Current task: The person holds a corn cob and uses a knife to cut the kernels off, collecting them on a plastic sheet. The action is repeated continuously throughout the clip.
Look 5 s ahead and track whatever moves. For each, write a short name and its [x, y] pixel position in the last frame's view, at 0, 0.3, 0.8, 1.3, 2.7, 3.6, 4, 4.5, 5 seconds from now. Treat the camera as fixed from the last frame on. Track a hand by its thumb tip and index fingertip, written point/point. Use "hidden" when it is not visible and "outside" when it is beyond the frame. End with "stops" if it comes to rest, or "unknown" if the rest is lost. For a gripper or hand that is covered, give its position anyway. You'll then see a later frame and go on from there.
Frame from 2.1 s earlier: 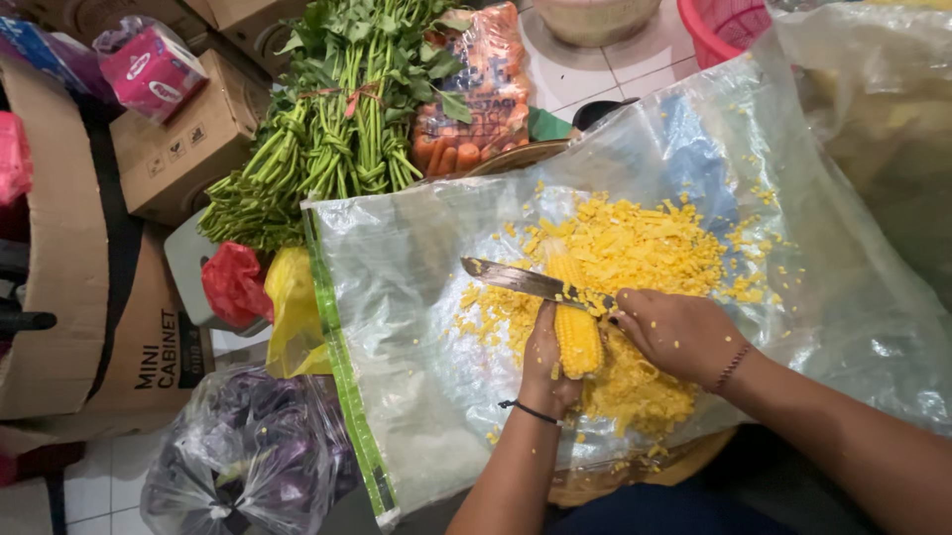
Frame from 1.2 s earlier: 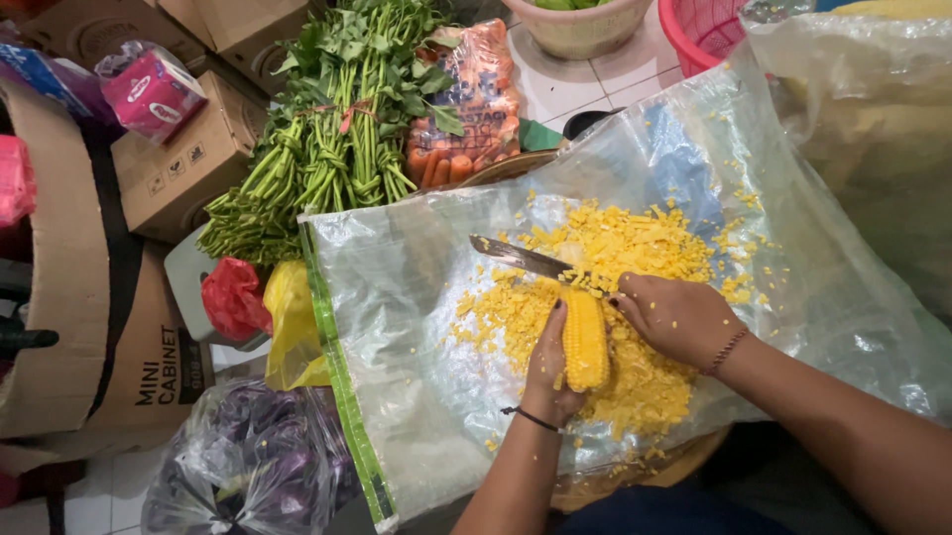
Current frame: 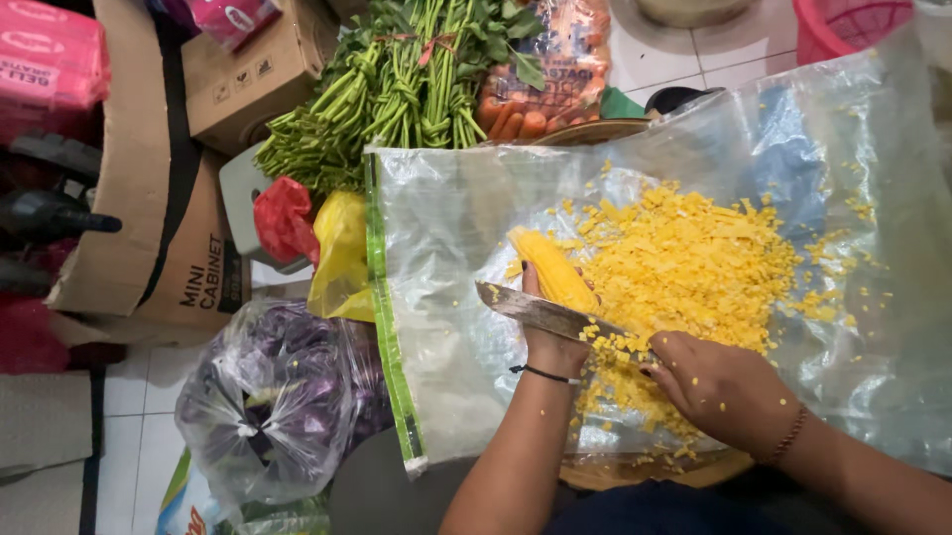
yellow corn cob: [556, 276] [569, 278] [576, 270] [594, 276] [552, 280] [572, 274] [593, 280] [566, 269] [601, 282]
kitchen knife: [559, 320] [564, 314] [568, 307] [579, 286] [552, 334] [563, 308] [569, 294] [561, 321] [566, 304]
left hand: [522, 266]/[555, 258] [539, 271]/[569, 264] [548, 268]/[576, 265] [566, 277]/[597, 266] [525, 263]/[555, 254] [542, 269]/[567, 261] [568, 275]/[600, 274] [534, 261]/[573, 258] [573, 276]/[600, 271]
right hand: [655, 373]/[659, 353] [653, 367]/[661, 351] [659, 359]/[663, 345] [663, 337]/[669, 324] [648, 380]/[655, 366] [654, 355]/[662, 344] [650, 343]/[661, 333] [660, 366]/[666, 354] [653, 349]/[661, 336]

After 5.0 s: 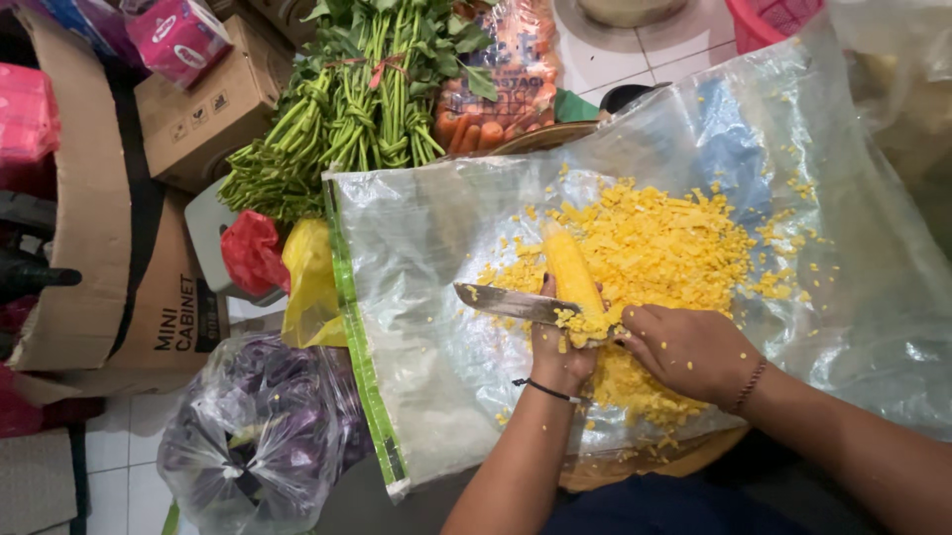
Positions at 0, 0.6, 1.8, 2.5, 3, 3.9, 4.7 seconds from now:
yellow corn cob: [574, 282] [588, 286] [618, 302] [522, 282] [563, 290] [545, 270] [572, 274]
kitchen knife: [540, 308] [550, 291] [585, 226] [532, 330] [521, 320] [542, 316] [551, 289]
left hand: [546, 280]/[572, 272] [557, 285]/[590, 280] [591, 291]/[627, 290] [487, 280]/[522, 271] [529, 284]/[561, 274] [512, 270]/[548, 264] [543, 281]/[571, 270]
right hand: [628, 343]/[635, 330] [628, 323]/[643, 314] [660, 266]/[672, 264] [628, 363]/[636, 348] [608, 352]/[624, 340] [638, 349]/[645, 335] [634, 323]/[649, 314]

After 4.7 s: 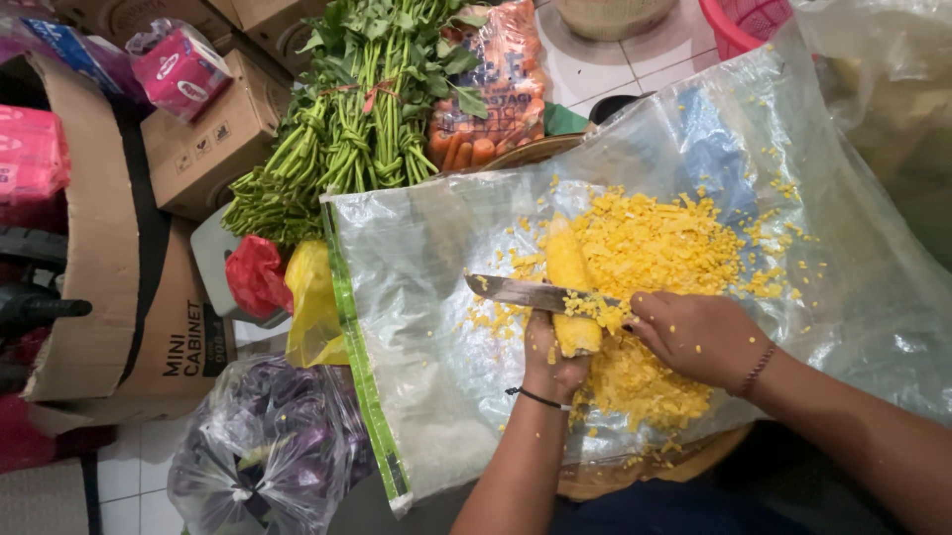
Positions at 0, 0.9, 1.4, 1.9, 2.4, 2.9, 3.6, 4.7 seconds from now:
yellow corn cob: [570, 282] [608, 300] [620, 310] [539, 276] [571, 283] [566, 280] [614, 300] [527, 281]
kitchen knife: [549, 297] [568, 250] [582, 224] [544, 326] [540, 307] [546, 300] [567, 243] [537, 332]
left hand: [541, 290]/[569, 278] [581, 296]/[604, 287] [597, 302]/[617, 292] [510, 279]/[542, 271] [547, 289]/[578, 284] [538, 285]/[565, 277] [590, 293]/[616, 284] [500, 284]/[532, 275]
right hand: [632, 328]/[646, 318] [645, 288]/[658, 282] [660, 266]/[671, 262] [638, 355]/[644, 341] [625, 334]/[635, 323] [632, 328]/[642, 315] [645, 282]/[657, 275] [631, 359]/[636, 347]

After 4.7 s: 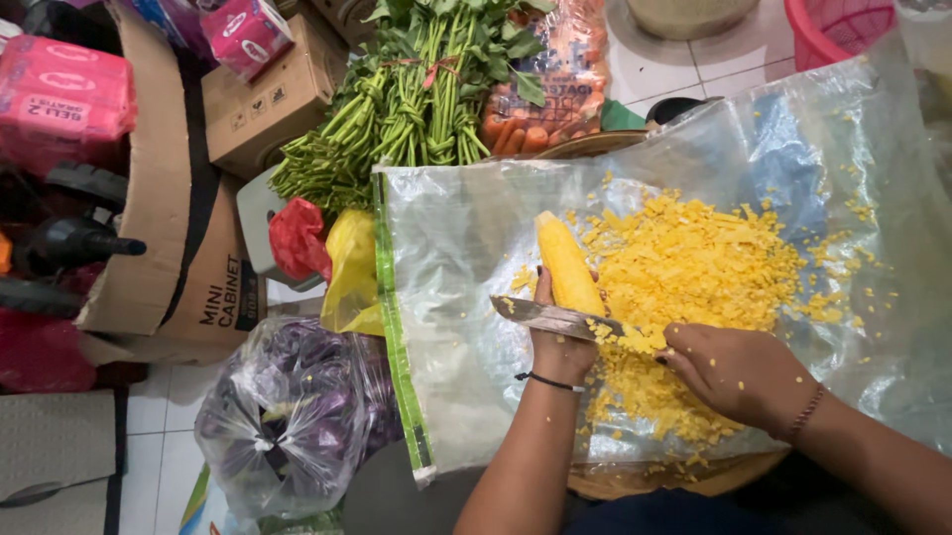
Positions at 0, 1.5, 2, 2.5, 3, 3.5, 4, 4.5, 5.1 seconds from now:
yellow corn cob: [567, 270] [589, 273] [595, 273] [627, 289] [641, 296] [617, 286] [597, 275] [549, 266] [592, 276]
kitchen knife: [573, 322] [574, 311] [584, 297] [589, 275] [618, 237] [599, 261] [615, 243] [567, 321] [563, 309]
left hand: [539, 271]/[571, 265] [561, 279]/[594, 272] [564, 281]/[591, 272] [600, 290]/[627, 281] [613, 290]/[646, 285] [595, 282]/[623, 277] [580, 270]/[602, 268] [523, 260]/[549, 254] [565, 275]/[597, 273]
right hand: [669, 359]/[675, 348] [660, 346]/[674, 336] [671, 337]/[684, 327] [670, 312]/[683, 305] [699, 282]/[705, 272] [683, 306]/[695, 297] [709, 296]/[706, 280] [660, 365]/[667, 343] [654, 353]/[664, 339]

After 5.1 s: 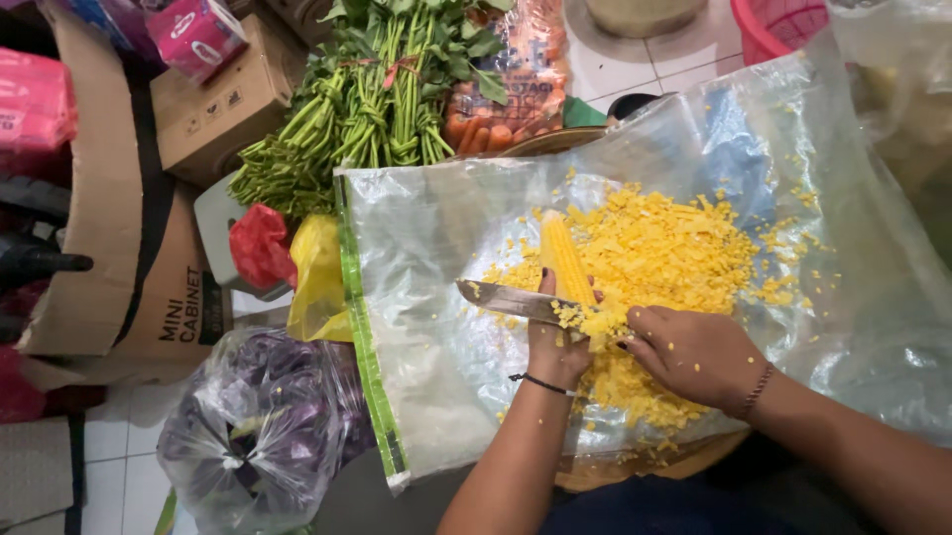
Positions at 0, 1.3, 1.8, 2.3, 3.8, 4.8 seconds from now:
yellow corn cob: [568, 272] [575, 271] [606, 284] [612, 286] [536, 268] [594, 282]
kitchen knife: [541, 306] [559, 288] [563, 273] [574, 254] [551, 319] [563, 273]
left hand: [542, 272]/[573, 269] [551, 279]/[575, 271] [580, 285]/[606, 277] [592, 281]/[619, 278] [514, 266]/[541, 262] [578, 283]/[594, 265]
right hand: [631, 346]/[640, 331] [641, 328]/[655, 318] [640, 312]/[650, 302] [648, 294]/[657, 285] [642, 353]/[645, 338] [641, 313]/[651, 305]

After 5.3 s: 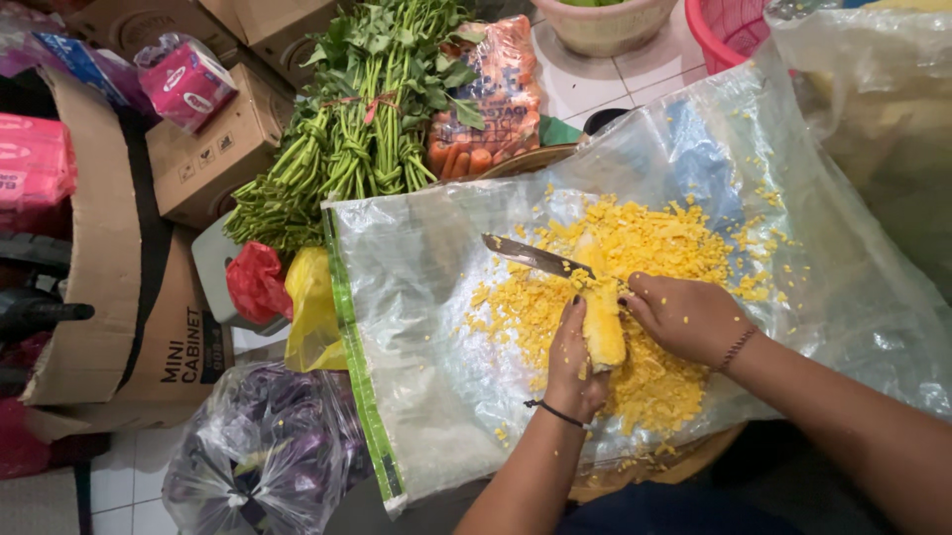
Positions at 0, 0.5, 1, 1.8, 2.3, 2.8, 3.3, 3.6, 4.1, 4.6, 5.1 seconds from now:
yellow corn cob: [599, 303] [611, 309] [509, 277] [532, 292] [532, 285] [572, 297] [590, 301] [584, 300] [598, 304] [535, 293] [526, 292]
kitchen knife: [558, 265] [581, 225] [546, 285] [529, 333] [535, 326] [534, 306] [545, 280] [549, 274] [560, 253] [539, 301] [525, 344]
left hand: [579, 301]/[591, 289] [601, 306]/[609, 289] [506, 286]/[503, 266] [515, 291]/[532, 284] [511, 289]/[534, 281] [545, 296]/[575, 295] [569, 300]/[594, 301] [564, 296]/[585, 291] [577, 301]/[597, 296] [515, 294]/[539, 285] [503, 296]/[527, 280]
right hand: [629, 302]/[636, 293] [645, 269]/[653, 270] [630, 318]/[635, 308] [614, 361]/[618, 345] [625, 356]/[633, 344] [615, 337]/[626, 328] [624, 313]/[631, 303] [627, 308]/[636, 300] [635, 290]/[645, 284] [627, 333]/[629, 319] [616, 369]/[613, 350]

